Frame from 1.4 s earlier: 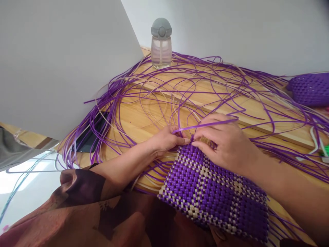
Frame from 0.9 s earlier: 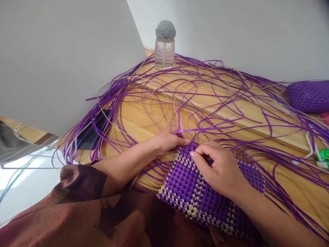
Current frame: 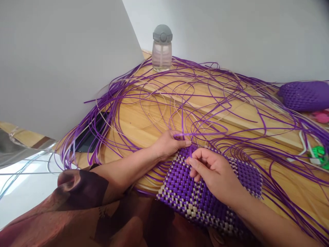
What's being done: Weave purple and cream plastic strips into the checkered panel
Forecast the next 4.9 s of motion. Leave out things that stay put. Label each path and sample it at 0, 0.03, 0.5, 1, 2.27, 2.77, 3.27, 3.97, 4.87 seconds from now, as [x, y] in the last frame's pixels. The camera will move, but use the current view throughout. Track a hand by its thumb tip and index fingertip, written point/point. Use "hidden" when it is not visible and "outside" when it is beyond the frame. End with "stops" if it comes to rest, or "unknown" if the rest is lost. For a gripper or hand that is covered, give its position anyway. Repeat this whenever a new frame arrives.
long purple plastic weaving strip: [189, 158] [188, 159] [195, 139] [206, 113] [217, 123] [215, 117] [213, 111] [191, 132] [195, 138]
left hand: [195, 144]/[190, 144] [195, 144]/[189, 144] [197, 144]/[191, 145] [198, 143]/[192, 144] [195, 148]/[188, 145] [195, 148]/[183, 146] [193, 146]/[184, 143] [195, 149]/[183, 142] [194, 150]/[184, 146]
right hand: [189, 158]/[192, 165] [188, 158]/[191, 166] [192, 139]/[194, 145] [211, 99]/[213, 103] [202, 139]/[194, 133] unknown

